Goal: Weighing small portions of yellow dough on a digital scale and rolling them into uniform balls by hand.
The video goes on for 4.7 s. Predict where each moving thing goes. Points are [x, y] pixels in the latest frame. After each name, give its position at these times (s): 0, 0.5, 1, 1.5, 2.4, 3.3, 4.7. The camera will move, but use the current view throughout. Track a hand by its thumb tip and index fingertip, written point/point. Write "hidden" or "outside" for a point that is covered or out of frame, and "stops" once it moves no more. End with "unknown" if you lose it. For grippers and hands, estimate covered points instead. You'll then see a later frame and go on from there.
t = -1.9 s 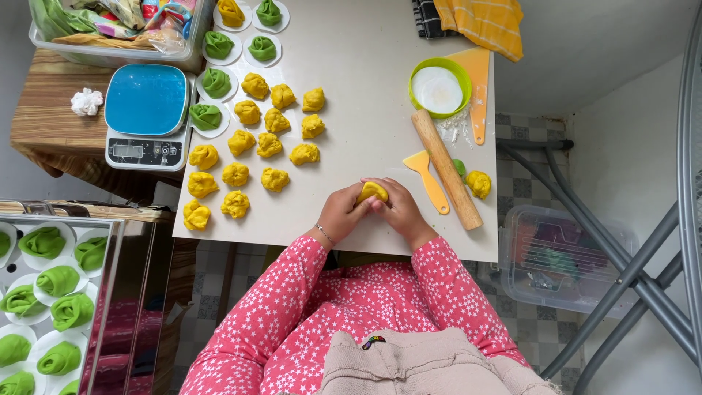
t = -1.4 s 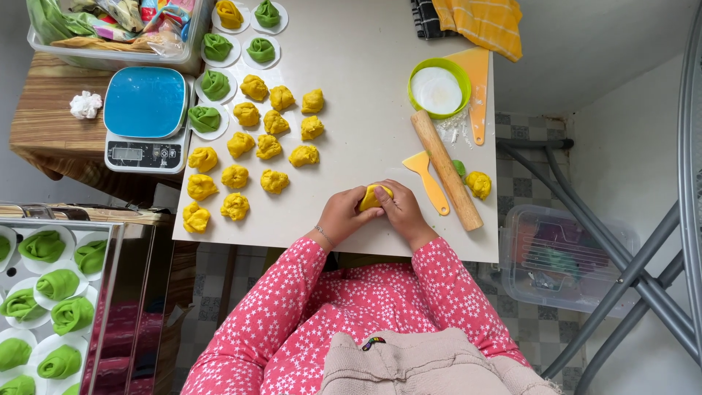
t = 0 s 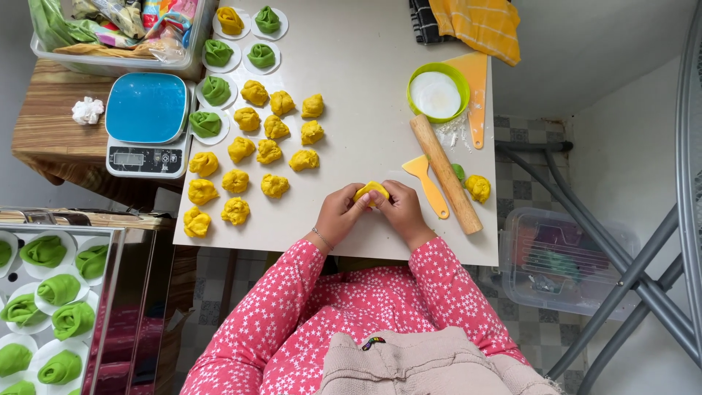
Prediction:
left hand: [370, 195]/[373, 191] [373, 199]/[372, 192] [365, 192]/[368, 187] [376, 206]/[371, 193] [371, 202]/[369, 201] [380, 211]/[371, 204] [379, 213]/[372, 209]
right hand: [372, 190]/[379, 202] [377, 191]/[382, 199] [371, 190]/[375, 189] [387, 192]/[379, 209] [372, 193]/[377, 206] [387, 190]/[377, 201] [371, 197]/[382, 213]

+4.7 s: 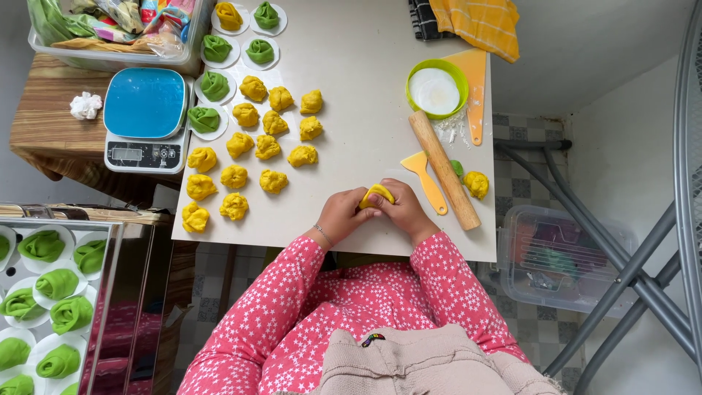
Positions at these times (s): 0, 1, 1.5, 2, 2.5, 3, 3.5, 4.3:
left hand: [377, 208]/[371, 204] [369, 193]/[375, 201] [373, 201]/[369, 207] [373, 197]/[370, 207] [377, 202]/[371, 207] [372, 198]/[368, 205] stops
right hand: [369, 193]/[380, 209] [372, 186]/[378, 203] [388, 178]/[380, 204] [381, 192]/[381, 208] [395, 185]/[381, 210] [367, 195]/[376, 207] [375, 181]/[375, 204] [376, 182]/[370, 182]

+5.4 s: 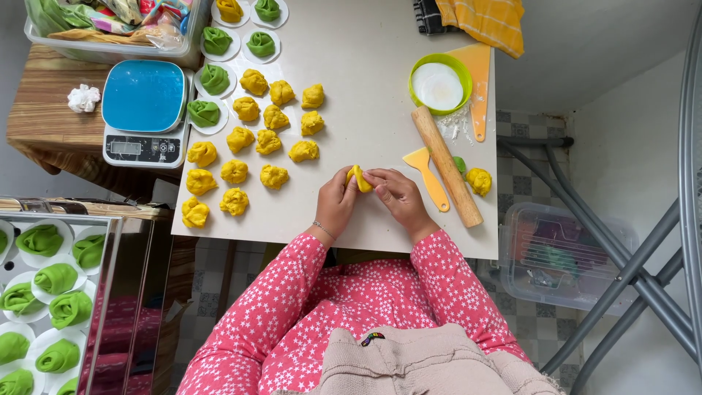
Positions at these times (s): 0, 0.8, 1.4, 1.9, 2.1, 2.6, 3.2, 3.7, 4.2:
yellow dough piece: [359, 178] [357, 180] [367, 182] [368, 180] [367, 183] [365, 185] [369, 180] [363, 166] [381, 162]
left hand: [352, 177]/[356, 168] [361, 184]/[362, 168] [363, 185]/[366, 167] [367, 183]/[365, 165] [371, 188]/[364, 175] [367, 188]/[365, 175] [364, 178]/[365, 173] [352, 157]/[359, 153] [373, 152]/[376, 148]
right hand: [379, 184]/[364, 173] [363, 194]/[373, 164] [364, 192]/[368, 172] [367, 188]/[367, 171] [365, 190]/[365, 175] [372, 186]/[367, 182] [373, 187]/[375, 165] [352, 206]/[367, 198] [352, 224]/[366, 214]

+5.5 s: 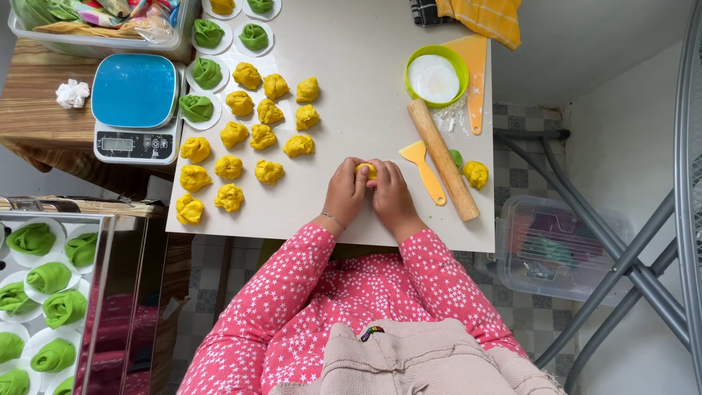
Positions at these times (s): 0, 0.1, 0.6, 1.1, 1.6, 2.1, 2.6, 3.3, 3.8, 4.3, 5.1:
left hand: [364, 166]/[364, 166] [363, 166]/[364, 167] [358, 165]/[363, 167] [359, 165]/[365, 167] [368, 172]/[371, 157] [362, 169]/[365, 168] [367, 166]/[371, 166] [363, 172]/[371, 164] [359, 164]/[367, 155] [363, 165]/[370, 154] [372, 177]/[377, 157]

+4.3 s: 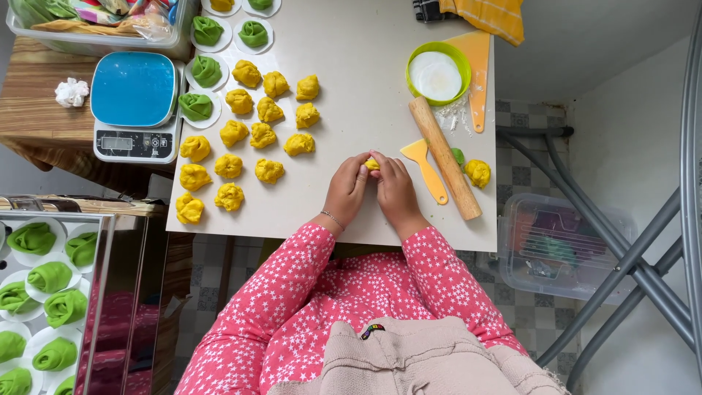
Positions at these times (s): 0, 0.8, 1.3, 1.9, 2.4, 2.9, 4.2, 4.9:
left hand: [364, 164]/[371, 152] [373, 176]/[378, 155] [362, 170]/[369, 163] [370, 169]/[373, 166] [359, 163]/[364, 154] [366, 171]/[368, 149] [366, 169]/[368, 160] [372, 172]/[365, 161]
right hand: [377, 171]/[372, 153] [382, 168]/[383, 157] [370, 176]/[369, 155] [379, 171]/[379, 174] [376, 167]/[377, 150] [382, 166]/[384, 160] [388, 161]/[384, 166] [389, 170]/[378, 163]

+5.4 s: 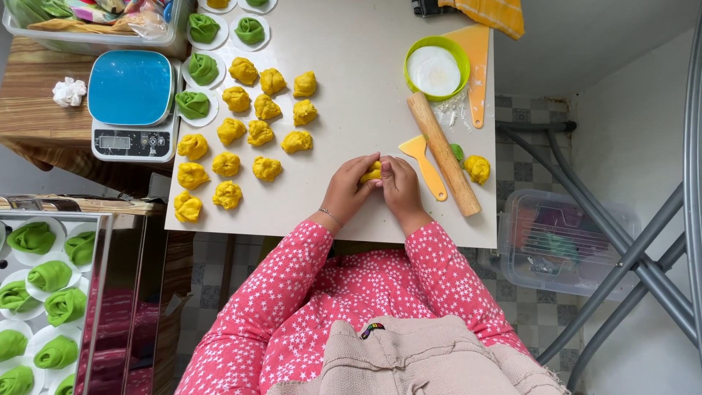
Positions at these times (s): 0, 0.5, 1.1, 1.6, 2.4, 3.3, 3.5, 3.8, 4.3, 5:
left hand: [381, 180]/[378, 153] [367, 167]/[360, 166] [369, 170]/[372, 156] [372, 175]/[367, 173] [367, 163]/[369, 159] [367, 166]/[364, 149] [360, 168]/[359, 166] [362, 168]/[364, 165] [372, 168]/[373, 162] [377, 176]/[369, 154]
right hand: [386, 162]/[374, 165] [365, 175]/[366, 147] [378, 166]/[377, 152] [382, 167]/[379, 166] [372, 170]/[374, 155] [367, 175]/[367, 149] [362, 180]/[363, 153] [357, 184]/[362, 151] [379, 169]/[373, 159] [382, 167]/[374, 155]

